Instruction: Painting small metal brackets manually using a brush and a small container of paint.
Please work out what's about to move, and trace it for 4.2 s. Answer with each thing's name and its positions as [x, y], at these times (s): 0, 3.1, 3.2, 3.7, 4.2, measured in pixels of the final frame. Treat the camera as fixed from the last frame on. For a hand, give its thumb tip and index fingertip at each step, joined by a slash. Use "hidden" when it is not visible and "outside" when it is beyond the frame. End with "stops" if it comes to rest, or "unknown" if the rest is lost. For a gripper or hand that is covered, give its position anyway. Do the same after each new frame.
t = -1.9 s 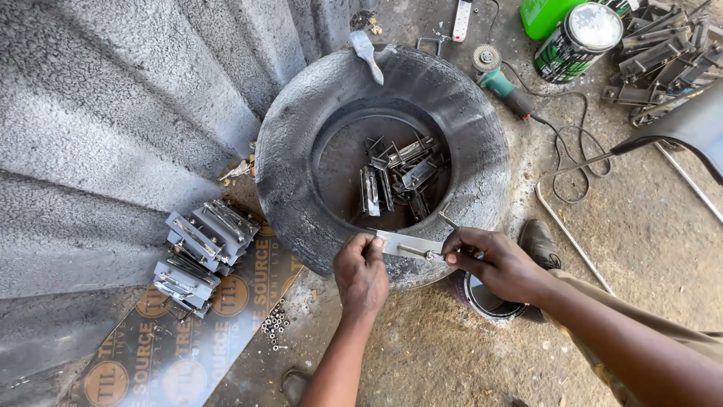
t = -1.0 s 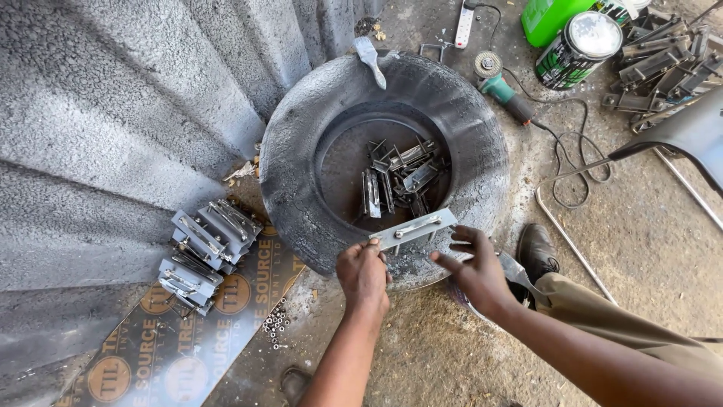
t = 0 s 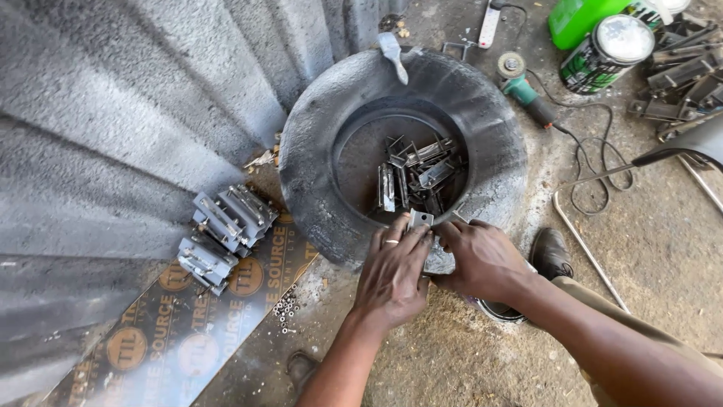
grey metal angle bracket: [420, 228] [350, 344] [365, 338] [422, 296] [444, 279]
metal strip with two bolts: hidden [343, 325] [358, 315] [437, 299] [451, 276]
left hand: [421, 282]/[428, 244] [361, 336]/[316, 306] [377, 326]/[328, 292] [446, 312]/[397, 256] [470, 302]/[437, 239]

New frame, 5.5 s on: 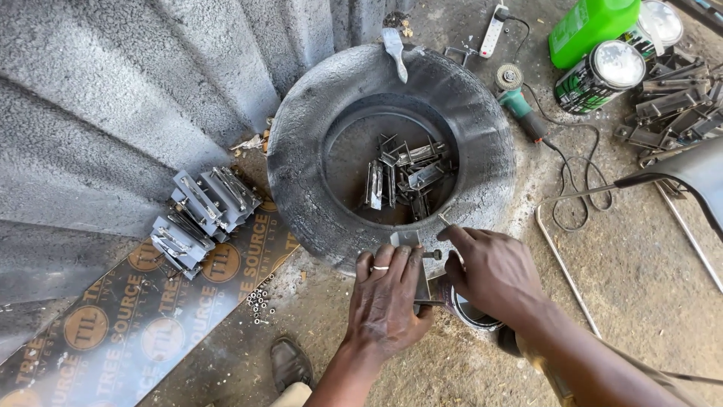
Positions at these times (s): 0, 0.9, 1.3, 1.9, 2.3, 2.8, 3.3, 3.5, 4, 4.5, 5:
grey metal angle bracket: [416, 271] [408, 274] [411, 270] [410, 275] [411, 275] [413, 274] [393, 271] [388, 269] [386, 277] [391, 271] [384, 271]
metal strip with two bolts: [427, 279] [418, 280] [421, 277] [422, 280] [422, 281] [423, 281] [403, 276] [398, 274] [397, 281] [402, 275] [395, 278]
small steel hex nut: [437, 254] [425, 251] hidden hidden hidden hidden [397, 236] [389, 233] [384, 238] [397, 237] [387, 236]
small steel hex nut: hidden hidden hidden hidden hidden hidden hidden [412, 267] [414, 276] [423, 280] hidden
left hand: [435, 306]/[415, 246] [431, 305]/[408, 243] [431, 305]/[408, 244] [433, 307]/[407, 247] [434, 307]/[409, 249] [433, 307]/[411, 249] [415, 287]/[380, 241] [411, 285]/[371, 236] [411, 289]/[371, 247] [410, 293]/[380, 240] [410, 289]/[372, 241]
right hand: [448, 257]/[441, 236] [432, 260]/[432, 243] [424, 257]/[433, 244] [425, 248]/[441, 263] [423, 247]/[442, 266] [427, 234]/[440, 273] [430, 266]/[416, 256] [424, 275]/[411, 262] [421, 278]/[411, 268] [418, 261]/[438, 295] [415, 282]/[404, 269]

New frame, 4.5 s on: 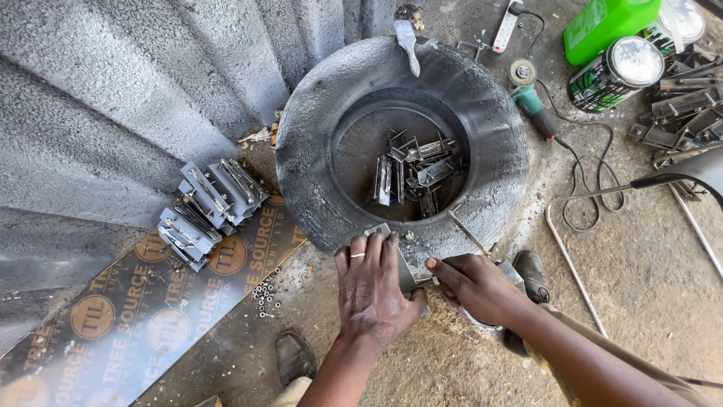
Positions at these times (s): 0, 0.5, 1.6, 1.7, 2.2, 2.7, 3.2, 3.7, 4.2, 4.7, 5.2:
grey metal angle bracket: [402, 269] [395, 270] [401, 269] [400, 268] [401, 269] [404, 270] [405, 270] [402, 269] [406, 262] [411, 259] [418, 255]
metal strip with two bolts: [469, 233] [469, 233] [469, 233] [469, 233] [469, 233] [469, 233] [469, 233] [469, 233] [462, 225] [465, 227] [512, 244]
left hand: [421, 292]/[392, 237] [422, 288]/[383, 239] [427, 288]/[387, 238] [431, 285]/[389, 238] [424, 290]/[390, 240] [436, 288]/[390, 240] [427, 291]/[393, 243] [426, 292]/[393, 240] [429, 286]/[395, 238] [427, 291]/[397, 237] [431, 290]/[406, 228]
right hand: [431, 260]/[450, 295] [430, 282]/[418, 268] [430, 280]/[431, 279] [428, 278]/[437, 278] [428, 282]/[455, 291] [429, 291]/[430, 277] [427, 276]/[450, 287] [425, 278]/[439, 283] [466, 237]/[478, 225] [475, 230]/[470, 236] [508, 253]/[506, 242]

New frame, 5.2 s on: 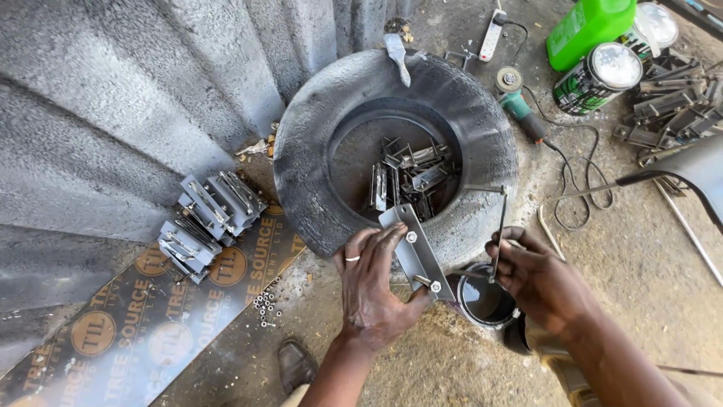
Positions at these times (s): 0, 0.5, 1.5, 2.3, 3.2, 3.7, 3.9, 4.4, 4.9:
grey metal angle bracket: [415, 253] [419, 250] [432, 259] [439, 257] hidden hidden [424, 299] [418, 300] [428, 291]
metal strip with two bolts: [413, 260] [416, 260] [428, 267] [425, 263] hidden hidden [413, 309] [406, 309] [409, 289]
metal strip with two bolts: [499, 235] [474, 238] [449, 252] [455, 254] hidden hidden [432, 289] [423, 290] [432, 281]
small steel hex nut: [411, 236] [411, 238] [427, 243] [410, 239] hidden hidden [391, 293] [383, 294] [383, 267]
small steel hex nut: [435, 286] [432, 288] [440, 296] [424, 300] hidden hidden [412, 349] [403, 347] [403, 323]
left hand: [428, 287]/[402, 228] [419, 283]/[403, 227] [428, 296]/[420, 231] [439, 298]/[409, 224] [283, 316]/[283, 323] [270, 313]/[274, 312] [277, 311]/[273, 305] [286, 328]/[284, 307] [290, 319]/[297, 311]
right hand: [501, 249]/[497, 239] [484, 254]/[476, 239] [457, 262]/[443, 248] [465, 256]/[447, 245] unknown

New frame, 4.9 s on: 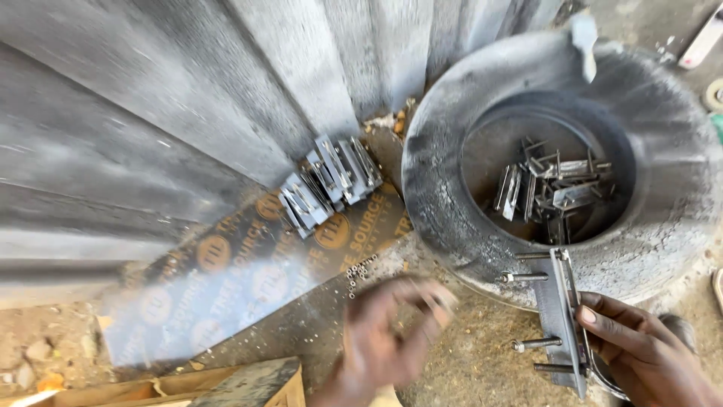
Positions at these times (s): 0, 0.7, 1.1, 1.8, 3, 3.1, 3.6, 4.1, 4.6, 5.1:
grey metal angle bracket: [560, 319] [598, 328] [589, 325] [591, 327] [584, 327] [587, 327] [584, 328] [588, 332] [580, 332] [577, 330]
metal strip with two bolts: [534, 310] [561, 317] [556, 314] [557, 316] [555, 320] [555, 318] [554, 320] [557, 326] [545, 326] [544, 323]
metal strip with two bolts: [574, 311] [608, 323] [597, 318] [597, 320] [588, 323] [591, 325] [589, 327] [593, 328] [585, 328] [583, 324]
small steel hex nut: [507, 277] [532, 284] [525, 284] [526, 290] hidden hidden hidden hidden [515, 304] [517, 299]
small steel hex nut: [520, 345] [542, 355] [538, 352] [544, 353] [548, 348] [549, 346] [548, 350] [545, 366] [534, 362] [534, 361]
left hand: [449, 310]/[454, 303] [544, 262]/[543, 270] [535, 262]/[533, 265] [529, 267]/[529, 264] [525, 279]/[529, 274] [523, 283]/[523, 273] [527, 285]/[527, 267] [534, 283]/[528, 287] [530, 274]/[518, 292] [524, 273]/[523, 274]
right hand: [581, 316]/[568, 302] [617, 331]/[599, 305] [605, 329]/[587, 303] [602, 326]/[582, 301] [593, 337]/[584, 297] [597, 338]/[586, 297] [597, 336]/[584, 299] [602, 335]/[578, 314] [595, 335]/[570, 312] [592, 330]/[570, 308]

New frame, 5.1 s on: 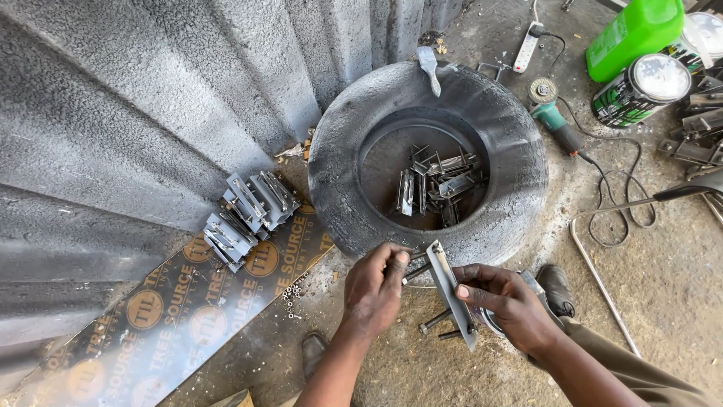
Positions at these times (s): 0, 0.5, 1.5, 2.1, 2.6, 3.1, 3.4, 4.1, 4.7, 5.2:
grey metal angle bracket: [451, 295] [450, 296] [451, 297] [472, 247] [469, 244] [465, 250] [464, 253] [479, 252] [482, 259] [485, 259]
metal strip with two bolts: [427, 295] [428, 296] [428, 299] [449, 239] [447, 238] [444, 240] [442, 243] [456, 246] [458, 254] [465, 253]
metal strip with two bolts: [454, 289] [455, 290] [454, 292] [479, 243] [475, 239] [472, 244] [469, 249] [485, 247] [489, 252] [491, 251]
small steel hex nut: [404, 280] hidden hidden [437, 211] [431, 212] [433, 214] [432, 217] [441, 220] [442, 227] [450, 226]
small steel hex nut: [424, 328] [423, 328] [424, 332] [431, 260] [431, 260] [427, 260] [425, 263] [441, 269] [444, 271] hidden
small steel hex nut: [408, 263] [407, 263] hidden [431, 211] hidden hidden hidden hidden hidden hidden
small steel hex nut: hidden hidden hidden [431, 276] [434, 277] [438, 278] [433, 280] [450, 285] hidden hidden
left hand: [403, 258]/[407, 259] [410, 270]/[404, 265] [406, 256]/[404, 266] [428, 276]/[437, 266] [437, 280]/[437, 279] [441, 282]/[441, 276] [435, 276]/[433, 276] [447, 291]/[450, 281] [460, 295]/[468, 293] [446, 294]/[450, 281]
right hand: [458, 292]/[446, 279] [457, 295]/[447, 283] [457, 294]/[444, 281] [482, 248]/[477, 239] [477, 252]/[469, 242] [476, 245]/[471, 249] [479, 250]/[470, 246] [484, 243]/[481, 246] [487, 249]/[488, 260] [487, 248]/[490, 257]

